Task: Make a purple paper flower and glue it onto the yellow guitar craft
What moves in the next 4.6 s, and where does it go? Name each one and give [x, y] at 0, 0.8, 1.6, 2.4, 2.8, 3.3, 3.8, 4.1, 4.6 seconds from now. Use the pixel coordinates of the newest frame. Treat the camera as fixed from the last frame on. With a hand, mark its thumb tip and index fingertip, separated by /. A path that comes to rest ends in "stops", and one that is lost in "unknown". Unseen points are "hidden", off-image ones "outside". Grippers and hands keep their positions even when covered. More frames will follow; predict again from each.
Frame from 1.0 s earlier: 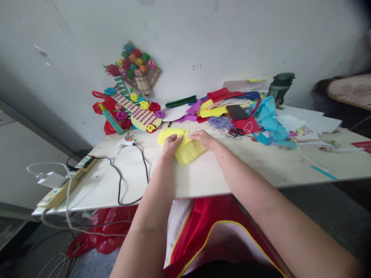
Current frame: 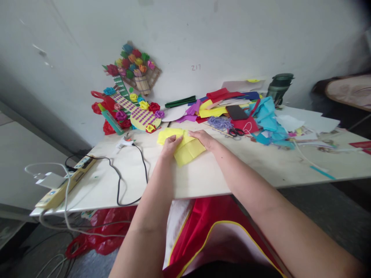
right hand: [187, 134]/[189, 139] [187, 137]/[192, 141] stops

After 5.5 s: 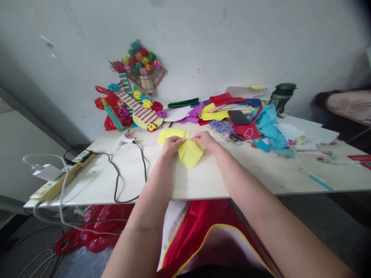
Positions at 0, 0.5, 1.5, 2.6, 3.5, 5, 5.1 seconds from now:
yellow origami paper sheet: [190, 154] [192, 153] [188, 137] [188, 146] stops
left hand: [186, 140]/[183, 142] [186, 140]/[183, 144] [179, 134]/[177, 138] [181, 136]/[179, 141] [179, 136]/[177, 140] [177, 135]/[174, 141] unknown

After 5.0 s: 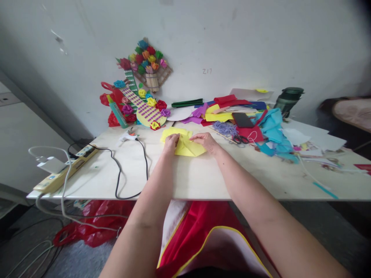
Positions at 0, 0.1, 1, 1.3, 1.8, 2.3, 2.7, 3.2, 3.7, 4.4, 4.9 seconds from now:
yellow origami paper sheet: [188, 147] [188, 147] [190, 147] [190, 148] [190, 147] [192, 148] [193, 150] [193, 152] stops
right hand: [195, 141]/[190, 141] [195, 141]/[190, 141] [192, 138]/[195, 141] [191, 140]/[195, 142] [192, 137]/[197, 141] [191, 141]/[196, 143] [190, 141]/[195, 143] [190, 143]/[196, 145] stops

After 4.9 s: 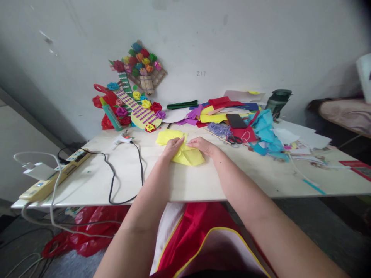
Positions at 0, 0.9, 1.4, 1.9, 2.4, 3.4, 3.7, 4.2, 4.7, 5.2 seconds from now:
yellow origami paper sheet: [188, 156] [187, 153] [180, 140] [178, 136] [182, 144] [186, 145] [186, 145] [185, 146] stops
left hand: [186, 138]/[180, 146] [184, 137]/[179, 144] [167, 131]/[166, 140] [163, 131]/[166, 140] unknown
right hand: [185, 147]/[191, 148] [187, 145]/[192, 147] [191, 130]/[187, 140] [183, 140]/[184, 143] [189, 144]/[190, 145] [191, 139]/[191, 140] [192, 139]/[190, 137] [193, 140]/[190, 137] [192, 138]/[190, 140] [188, 141]/[189, 142]

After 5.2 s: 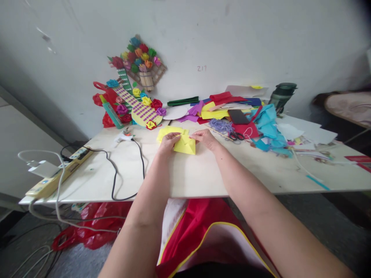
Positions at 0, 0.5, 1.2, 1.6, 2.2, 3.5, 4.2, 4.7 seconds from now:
yellow origami paper sheet: [185, 145] [185, 145] [185, 147] [185, 145] [186, 147] [188, 149] [185, 140] [176, 138]
left hand: [182, 137]/[180, 134] [181, 136]/[178, 137] [184, 139]/[182, 135] [184, 138]/[181, 132] [185, 138]/[182, 132] [185, 136]/[181, 139] [179, 133]/[179, 135] [174, 130]/[177, 128]
right hand: [189, 137]/[190, 138] [188, 138]/[189, 139] [187, 139]/[190, 141] [188, 133]/[191, 138] [187, 138]/[192, 140] [187, 139]/[190, 141] [194, 125]/[193, 132] [187, 132]/[189, 136]

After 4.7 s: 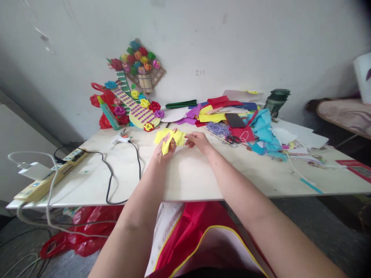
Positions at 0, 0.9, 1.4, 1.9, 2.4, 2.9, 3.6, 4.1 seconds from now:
yellow origami paper sheet: [173, 141] [182, 149] [181, 150] [177, 144] [177, 147] [183, 147] stops
left hand: [172, 133]/[175, 131] [182, 142]/[186, 137] [182, 142]/[185, 136] [172, 134]/[173, 136] [174, 137]/[176, 136] [179, 139]/[177, 142] [179, 138]/[178, 141] [182, 141]/[181, 141]
right hand: [185, 135]/[186, 139] [183, 135]/[187, 142] [190, 133]/[193, 139] [186, 135]/[184, 137] [183, 137]/[182, 138] [202, 130]/[199, 134] [185, 143]/[190, 144] [185, 139]/[189, 142]

